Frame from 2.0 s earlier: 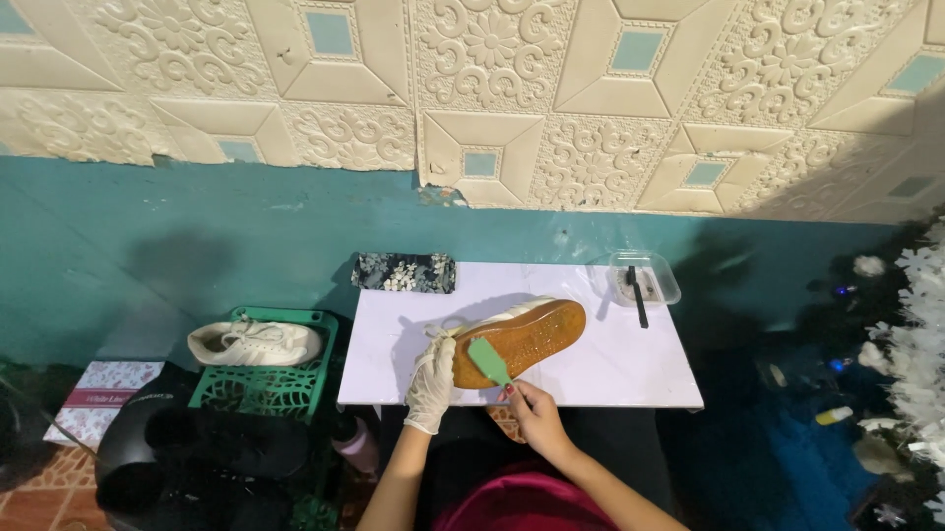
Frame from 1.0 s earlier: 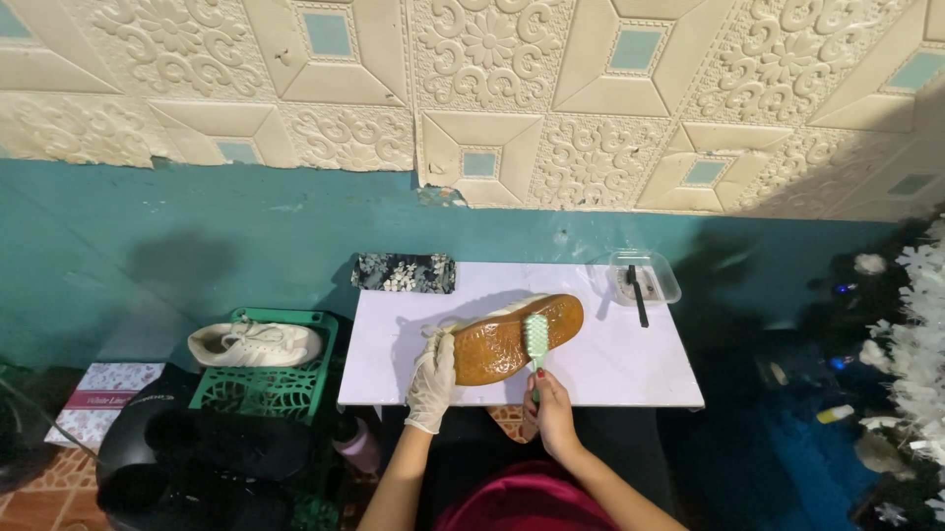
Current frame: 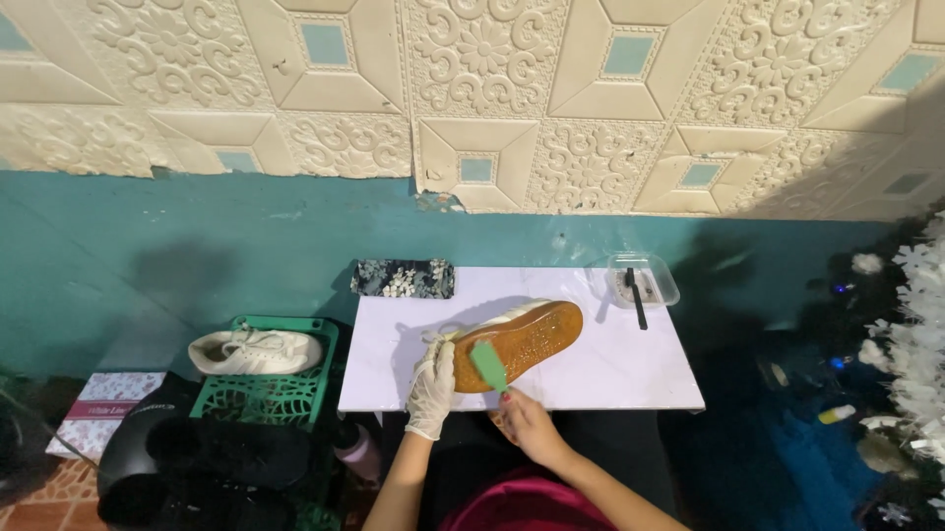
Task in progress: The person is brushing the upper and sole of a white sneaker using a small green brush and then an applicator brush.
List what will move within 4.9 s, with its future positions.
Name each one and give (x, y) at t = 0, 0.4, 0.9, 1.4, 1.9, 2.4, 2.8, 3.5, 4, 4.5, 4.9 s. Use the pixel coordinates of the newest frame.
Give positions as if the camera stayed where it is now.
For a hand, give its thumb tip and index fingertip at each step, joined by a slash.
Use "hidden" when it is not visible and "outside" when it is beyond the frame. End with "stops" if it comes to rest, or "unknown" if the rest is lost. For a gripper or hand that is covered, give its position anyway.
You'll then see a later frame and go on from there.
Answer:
white sneaker with brown sole: (511, 344) (511, 345) (511, 343) (502, 347) (492, 339) (489, 335) (473, 332) (472, 331) (475, 335) stops
small green brush: (492, 372) (478, 382) (494, 373) (514, 361) (514, 358) (513, 360) (509, 357) (523, 353) (531, 353) (553, 349) (541, 351)
left hand: (444, 358)/(449, 341) (451, 349)/(451, 338) (459, 348)/(455, 339) (458, 345)/(455, 336) (454, 343)/(441, 329) (446, 336)/(422, 313) (420, 329)/(398, 312) (416, 329)/(389, 334) (418, 328)/(391, 332) (421, 330)/(397, 325) (422, 330)/(403, 320)
right hand: (505, 397)/(502, 414) (499, 403)/(497, 423) (506, 395)/(502, 417) (520, 385)/(515, 403) (518, 382)/(514, 400) (521, 384)/(516, 403) (519, 388)/(513, 402) (530, 379)/(526, 396) (531, 375)/(526, 395) (549, 372)/(539, 386) (538, 373)/(532, 390)

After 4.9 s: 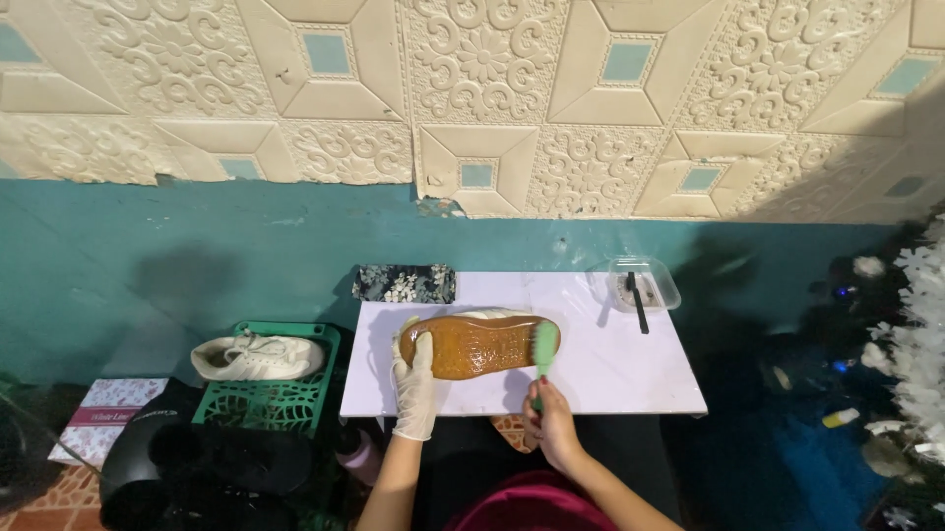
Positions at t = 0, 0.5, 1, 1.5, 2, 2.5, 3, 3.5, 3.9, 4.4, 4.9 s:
white sneaker with brown sole: (480, 344) (484, 344) (488, 345) (496, 343) (498, 346) (499, 347) (497, 343) stops
small green brush: (542, 357) (543, 357) (537, 358) (524, 359) (510, 370) (530, 361) (494, 378) (527, 361) (523, 363) (544, 355) (518, 367)
left hand: (423, 337)/(404, 327) (428, 337)/(420, 318) (435, 341)/(405, 334) (445, 340)/(422, 333) (447, 342)/(421, 333) (449, 342)/(439, 334) (444, 338)/(410, 338) (445, 340)/(413, 335) (441, 337)/(405, 339) stops
right hand: (539, 380)/(534, 396) (541, 380)/(534, 395) (535, 387)/(529, 399) (528, 386)/(520, 402) (514, 395)/(510, 413) (533, 384)/(524, 403) (505, 402)/(503, 423) (532, 385)/(524, 405) (527, 388)/(520, 404) (542, 385)/(532, 395) (520, 394)/(518, 411)

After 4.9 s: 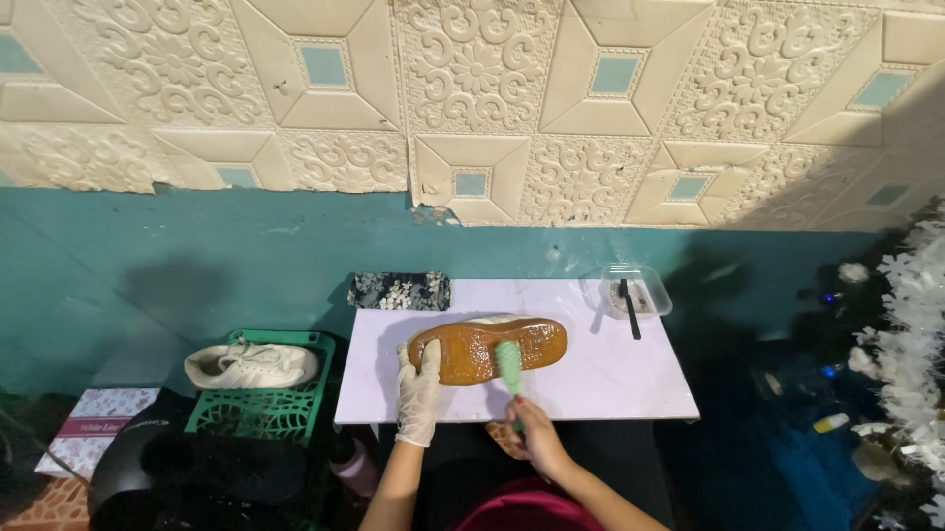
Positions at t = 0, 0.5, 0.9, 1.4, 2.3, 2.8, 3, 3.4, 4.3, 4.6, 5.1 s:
white sneaker with brown sole: (486, 348) (485, 348) (486, 347) (485, 346) (489, 351) (493, 354) (494, 352) (493, 348) (495, 356) stops
small green brush: (511, 373) (530, 364) (523, 365) (507, 368) (493, 382) (498, 376) (522, 364) (547, 373) (494, 374) stops
left hand: (431, 343)/(400, 344) (431, 344)/(399, 343) (432, 343)/(399, 343) (431, 342)/(399, 341) (438, 345)/(402, 343) (442, 350)/(421, 340) (442, 348)/(427, 339) (439, 343)/(418, 339) (444, 352)/(422, 347) (434, 377)/(435, 348) (439, 351)/(446, 349)
right hand: (514, 400)/(511, 417) (531, 389)/(521, 406) (526, 391)/(517, 409) (516, 398)/(509, 412) (503, 405)/(503, 425) (508, 399)/(504, 419) (528, 391)/(519, 399) (535, 389)/(526, 380) (514, 393)/(505, 408) stops

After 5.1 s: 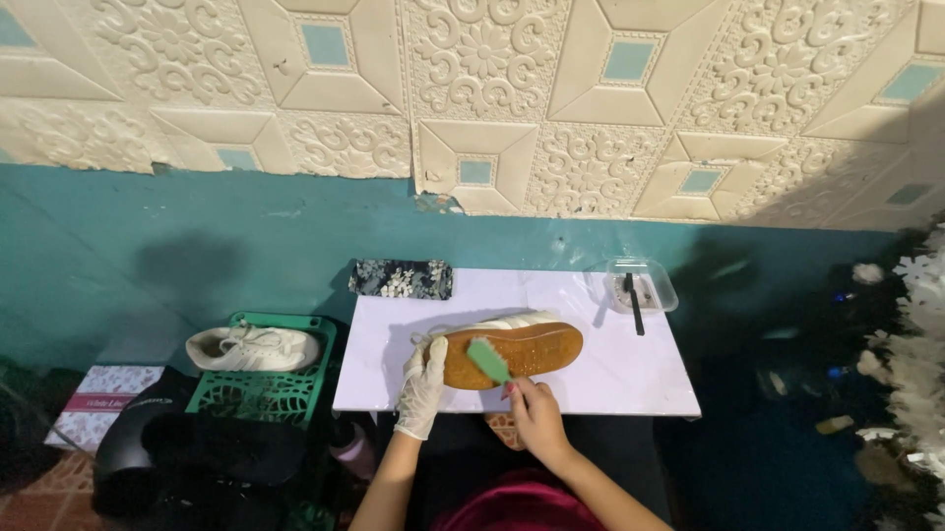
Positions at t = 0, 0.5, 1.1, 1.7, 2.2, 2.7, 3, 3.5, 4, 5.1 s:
small green brush: (493, 366) (488, 374) (532, 355) (542, 348) (553, 349) (577, 338) (578, 334) (587, 336) (574, 323) (560, 333)
left hand: (439, 341)/(447, 339) (455, 345)/(437, 338) (477, 368)/(460, 348) (475, 367)/(457, 347) (476, 367)/(455, 344) (477, 369)/(456, 345) (477, 367)/(456, 345) (467, 345)/(456, 325) (456, 341)/(477, 350) (490, 378)/(475, 351)
right hand: (514, 387)/(504, 397) (507, 390)/(513, 410) (529, 381)/(531, 393) (545, 372)/(536, 380) (561, 375)/(552, 384) (581, 362)/(575, 368) (586, 356)/(581, 361) (602, 357)/(590, 365) (581, 346)/(581, 351) (572, 350)/(577, 346)

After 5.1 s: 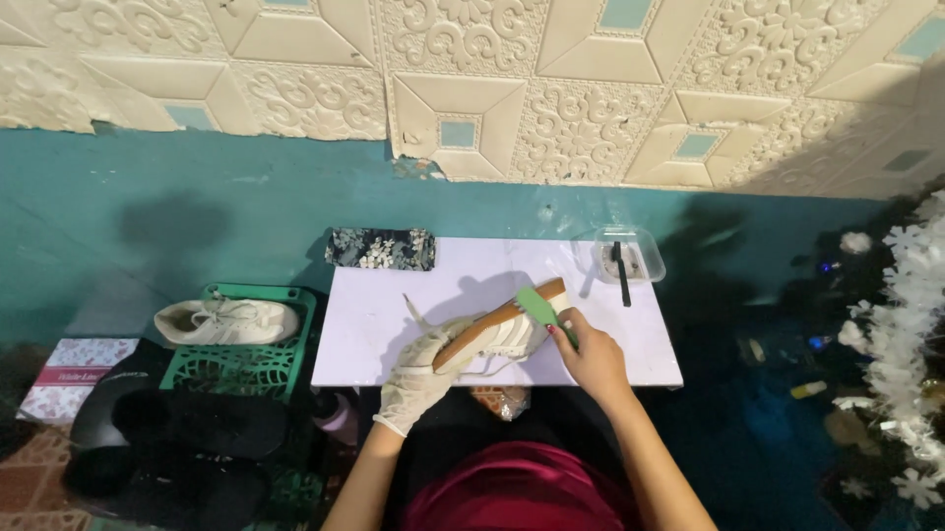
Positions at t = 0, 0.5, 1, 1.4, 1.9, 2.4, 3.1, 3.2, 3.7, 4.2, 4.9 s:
small green brush: (542, 313) (562, 310) (554, 315) (562, 303) (557, 319) (565, 319) (571, 316) (571, 314) (572, 315) (569, 326) (569, 318)
right hand: (554, 331)/(559, 326) (572, 333)/(577, 330) (563, 334)/(569, 329) (572, 323)/(578, 318) (569, 340)/(572, 336) (577, 338)/(578, 335) (582, 333)/(585, 332) (583, 334)/(587, 331) (584, 337)/(585, 334) (581, 341)/(578, 338) (582, 338)/(586, 332)

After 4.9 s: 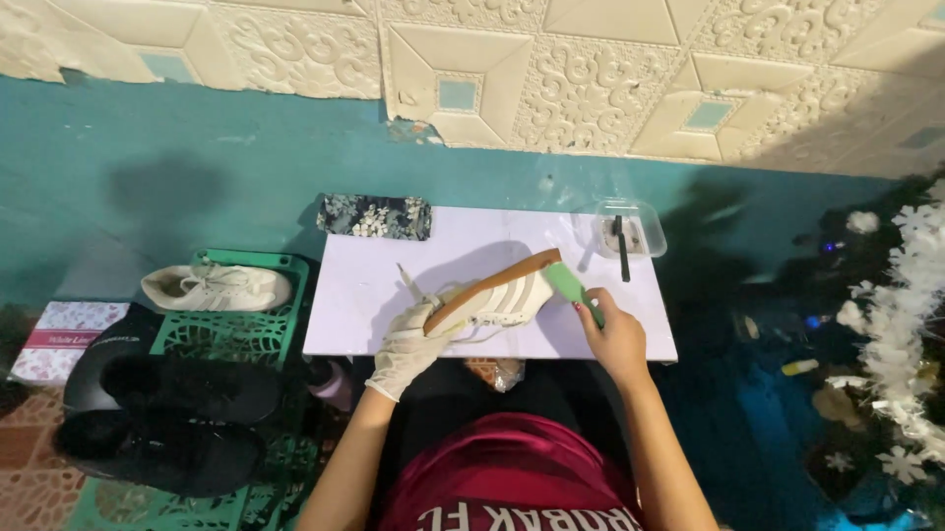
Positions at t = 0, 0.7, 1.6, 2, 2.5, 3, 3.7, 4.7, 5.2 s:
white sneaker with brown sole: (490, 296) (493, 293) (493, 294) (492, 294) (494, 293) (491, 293) (492, 289) (477, 271) (471, 273)
small green brush: (570, 288) (556, 316) (548, 307) (549, 313) (544, 314) (548, 303) (547, 302) (510, 297) (513, 289)
left hand: (460, 332)/(439, 301) (457, 330)/(437, 300) (462, 330)/(438, 302) (460, 332)/(438, 302) (460, 331)/(436, 299) (461, 330)/(440, 298) (463, 316)/(438, 299) (439, 272)/(421, 256) (478, 300)/(418, 253)
right hand: (582, 309)/(587, 302) (566, 333)/(571, 321) (560, 326)/(566, 315) (562, 329)/(566, 317) (556, 332)/(559, 318) (562, 324)/(566, 311) (558, 319)/(561, 308) (519, 313)/(519, 301) (525, 306)/(527, 296)

